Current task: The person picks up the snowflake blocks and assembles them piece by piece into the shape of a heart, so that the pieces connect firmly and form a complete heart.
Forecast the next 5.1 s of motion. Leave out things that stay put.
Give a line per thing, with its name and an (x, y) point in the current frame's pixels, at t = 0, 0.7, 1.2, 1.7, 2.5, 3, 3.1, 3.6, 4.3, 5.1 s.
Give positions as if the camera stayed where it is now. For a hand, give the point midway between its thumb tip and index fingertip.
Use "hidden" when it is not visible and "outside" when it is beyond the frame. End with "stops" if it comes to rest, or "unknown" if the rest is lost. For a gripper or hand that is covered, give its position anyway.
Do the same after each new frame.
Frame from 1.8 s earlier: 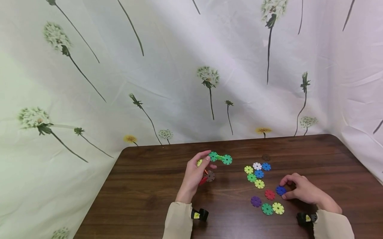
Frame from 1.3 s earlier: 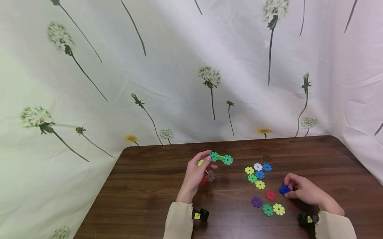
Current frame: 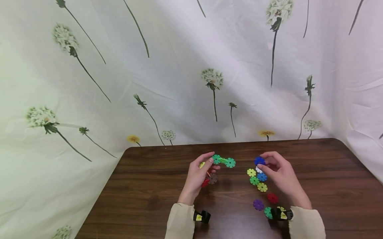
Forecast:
dark blue snowflake block: (259, 161) (245, 164) (242, 165) (241, 165) (236, 167) (235, 166) (235, 166) (238, 164) stops
left hand: (206, 157) (208, 157) (209, 157) (211, 161) (212, 163) (210, 161) (211, 161) (209, 156) stops
right hand: (252, 161) (238, 164) (235, 166) (233, 166) (229, 169) (227, 167) (227, 167) (230, 165) (248, 157) (274, 160)

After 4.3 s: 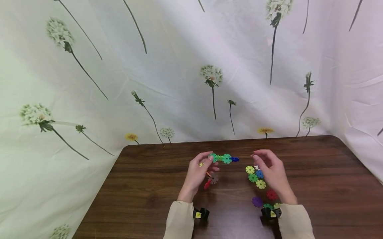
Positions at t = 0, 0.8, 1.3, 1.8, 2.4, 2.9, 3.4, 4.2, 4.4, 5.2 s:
brown snowflake block: (267, 159) (267, 159) (267, 159) (269, 158) (272, 158) (279, 160) (280, 155) (257, 156) (252, 159) (245, 163)
right hand: (247, 155) (272, 157) (262, 157) (261, 158) (264, 158) (270, 160) (272, 155) (249, 157) (244, 160) (237, 164)

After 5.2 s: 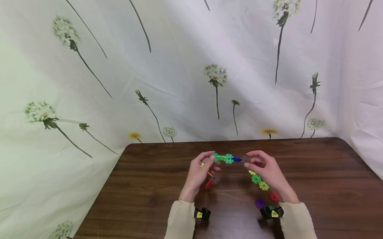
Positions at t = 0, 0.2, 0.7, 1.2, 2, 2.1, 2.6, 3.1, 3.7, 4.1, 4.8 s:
right hand: (238, 160) (238, 160) (235, 159) (231, 160) (233, 157) (233, 157) (235, 157) (242, 156) (259, 174) (257, 185) (259, 184)

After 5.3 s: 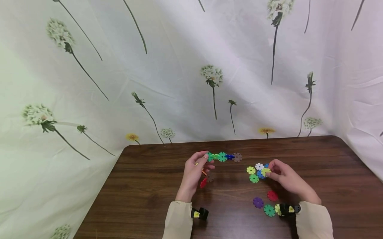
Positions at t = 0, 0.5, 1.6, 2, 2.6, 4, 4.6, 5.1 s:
dark blue snowflake block: (230, 157) (231, 157) (233, 159) (233, 159) (231, 157) (228, 158) (230, 156) (223, 154)
brown snowflake block: (237, 157) (239, 158) (239, 160) (239, 160) (237, 158) (234, 160) (237, 157) (229, 154)
yellow snowflake block: (266, 172) (261, 165) (249, 161) (248, 161) (245, 159) (240, 160) (244, 159) (236, 154)
right hand: (259, 172) (255, 166) (243, 160) (242, 161) (239, 161) (232, 162) (238, 156) (258, 182)

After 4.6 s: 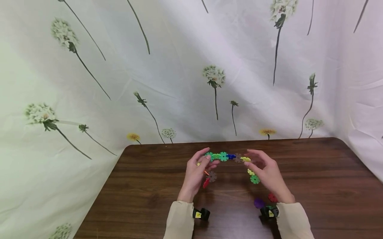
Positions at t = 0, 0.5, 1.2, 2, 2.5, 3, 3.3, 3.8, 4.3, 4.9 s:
multicolored snowflake block assembly: (211, 157) (205, 157) (206, 160) (203, 151) (201, 150) stops
dark blue snowflake block: (232, 157) (224, 154) (225, 153) (220, 141) (217, 140) (215, 140) stops
brown snowflake block: (238, 158) (230, 154) (230, 153) (226, 139) (221, 137) (219, 137) stops
yellow snowflake block: (245, 159) (237, 155) (236, 153) (231, 138) (227, 136) (225, 135) stops
red snowflake block: (272, 198) (272, 198) (275, 188) (238, 168) (224, 175) (217, 181) (216, 181) stops
left hand: (203, 151) (195, 154) (198, 157) (195, 148) (192, 148) stops
right hand: (239, 157) (259, 183) (265, 190) (230, 166) (216, 173) (209, 180) (209, 179) (208, 178) stops

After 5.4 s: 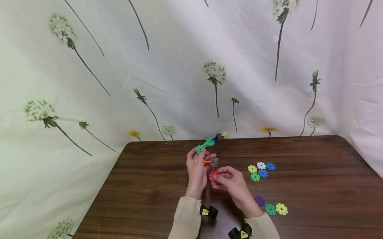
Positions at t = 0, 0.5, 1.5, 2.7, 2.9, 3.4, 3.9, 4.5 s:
multicolored snowflake block assembly: (200, 149) (205, 152) (204, 160) (206, 161) (206, 162) (206, 161) (206, 160) (204, 159)
dark blue snowflake block: (215, 138) (221, 145) (220, 154) (222, 157) (222, 157) (222, 156) (222, 155) (220, 154)
brown snowflake block: (220, 136) (226, 143) (225, 153) (227, 157) (227, 157) (227, 157) (227, 155) (225, 154)
yellow snowflake block: (225, 134) (232, 143) (231, 153) (233, 156) (232, 156) (233, 156) (233, 154) (231, 153)
red snowflake block: (214, 177) (213, 181) (208, 188) stops
purple snowflake block: (259, 200) (259, 200) (259, 200) (259, 197) (259, 194) (230, 179) (221, 184) (218, 188)
left hand: (193, 148) (198, 151) (196, 161) stops
right hand: (207, 174) (207, 179) (247, 176) (252, 199) (252, 195) (224, 181) (215, 185) (211, 189)

